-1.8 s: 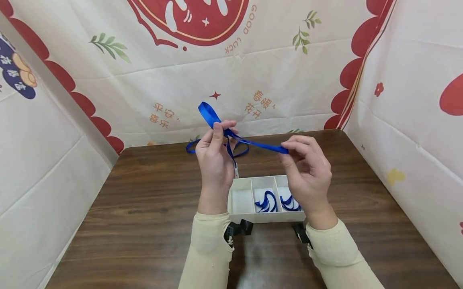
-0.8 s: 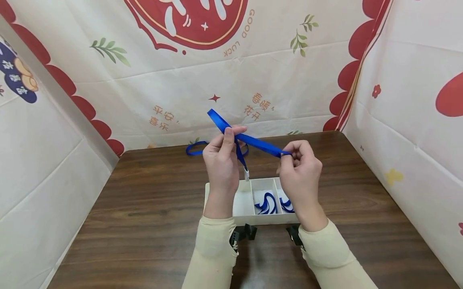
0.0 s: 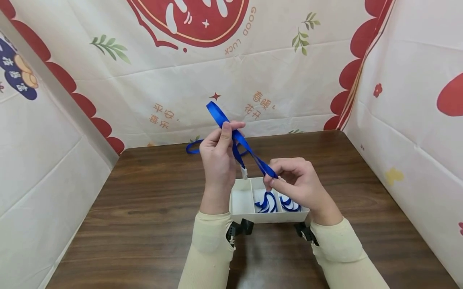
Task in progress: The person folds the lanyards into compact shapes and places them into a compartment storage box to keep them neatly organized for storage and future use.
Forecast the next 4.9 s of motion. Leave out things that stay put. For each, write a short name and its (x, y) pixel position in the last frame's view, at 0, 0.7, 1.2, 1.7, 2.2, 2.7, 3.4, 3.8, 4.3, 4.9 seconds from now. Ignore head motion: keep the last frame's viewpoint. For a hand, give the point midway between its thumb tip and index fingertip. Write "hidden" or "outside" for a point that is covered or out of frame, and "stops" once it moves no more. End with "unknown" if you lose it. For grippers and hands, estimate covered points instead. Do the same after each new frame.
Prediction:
blue lanyard with white clip: (237, 136) (230, 133) (229, 133) (232, 129) (231, 128) (230, 134) (244, 130) (241, 124) stops
left hand: (240, 122) (231, 119) (229, 120) (234, 115) (233, 114) (233, 119) (250, 116) (252, 100) (253, 80) (252, 79)
right hand: (273, 180) (271, 172) (271, 171) (268, 172) (273, 163) (264, 176) (254, 164) (259, 161) (256, 170) (257, 159)

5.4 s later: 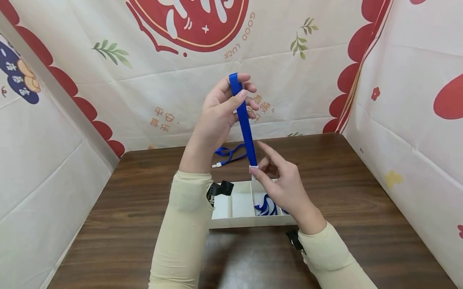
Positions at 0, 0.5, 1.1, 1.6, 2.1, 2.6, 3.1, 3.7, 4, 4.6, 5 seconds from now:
blue lanyard with white clip: (245, 124) (246, 130) (248, 126) (249, 126) (249, 124) (252, 120) (251, 121) (250, 119) stops
right hand: (259, 161) (257, 174) (262, 168) (262, 164) (261, 163) (261, 161) (264, 154) (258, 165) (260, 166) (257, 168) (260, 165)

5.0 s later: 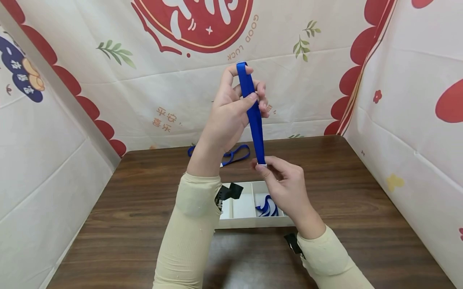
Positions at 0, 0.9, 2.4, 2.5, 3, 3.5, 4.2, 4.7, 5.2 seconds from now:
right hand: (263, 165) (263, 167) (261, 155) (264, 157) (271, 157) (271, 158) (267, 163) stops

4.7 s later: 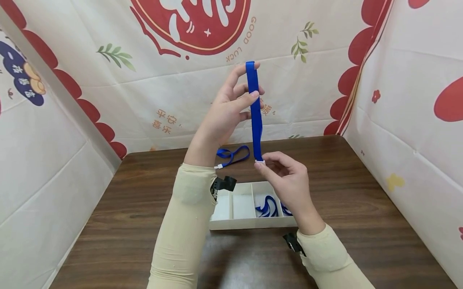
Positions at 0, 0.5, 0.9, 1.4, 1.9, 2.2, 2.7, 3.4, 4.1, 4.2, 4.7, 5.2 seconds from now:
blue lanyard with white clip: (256, 115) (256, 117) (254, 119) (254, 120) (254, 112) (257, 117) (255, 127) (272, 136) (279, 150) (280, 149) (266, 142) (262, 140)
left hand: (265, 75) (264, 78) (264, 79) (266, 81) (259, 73) (266, 83) (263, 101) (282, 128) (287, 145) (287, 144) (272, 126) (268, 119)
right hand: (266, 161) (266, 165) (263, 168) (263, 170) (269, 159) (267, 161) (265, 168) (279, 148) (286, 138) (289, 137) (273, 152) (269, 152)

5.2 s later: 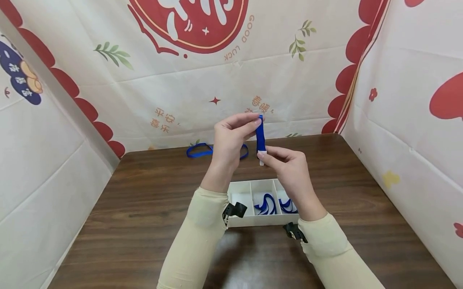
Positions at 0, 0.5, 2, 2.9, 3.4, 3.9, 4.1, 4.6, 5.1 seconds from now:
blue lanyard with white clip: (260, 138) (261, 136) (272, 149) (269, 153) (261, 152) (252, 171) (246, 176) (239, 199) (238, 207)
left hand: (266, 117) (269, 120) (277, 143) (271, 148) (253, 166) (226, 194) (226, 196) stops
right hand: (267, 151) (268, 150) (278, 146) (276, 152) (269, 153) (260, 174) (255, 181) (249, 200) (248, 207)

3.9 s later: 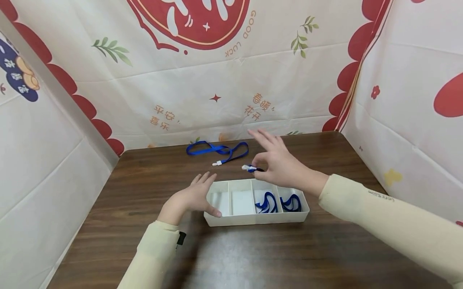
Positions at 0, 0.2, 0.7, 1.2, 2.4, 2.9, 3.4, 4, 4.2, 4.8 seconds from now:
blue lanyard with white clip: (253, 169) (248, 175) (240, 197) (239, 206) (244, 203) stops
blue lanyard with white clip: (219, 149) (219, 149) (219, 149) (219, 149) (219, 149) (219, 149) (227, 149) (229, 148) (231, 148) (238, 141)
left hand: (227, 193) (227, 194) (227, 196) (226, 196) (227, 161) (228, 165) (230, 168) (236, 148) (236, 143) (237, 132)
right hand: (261, 173) (257, 179) (250, 199) (250, 206) (253, 172) (258, 164) (243, 165) (239, 149) (237, 143) (245, 131)

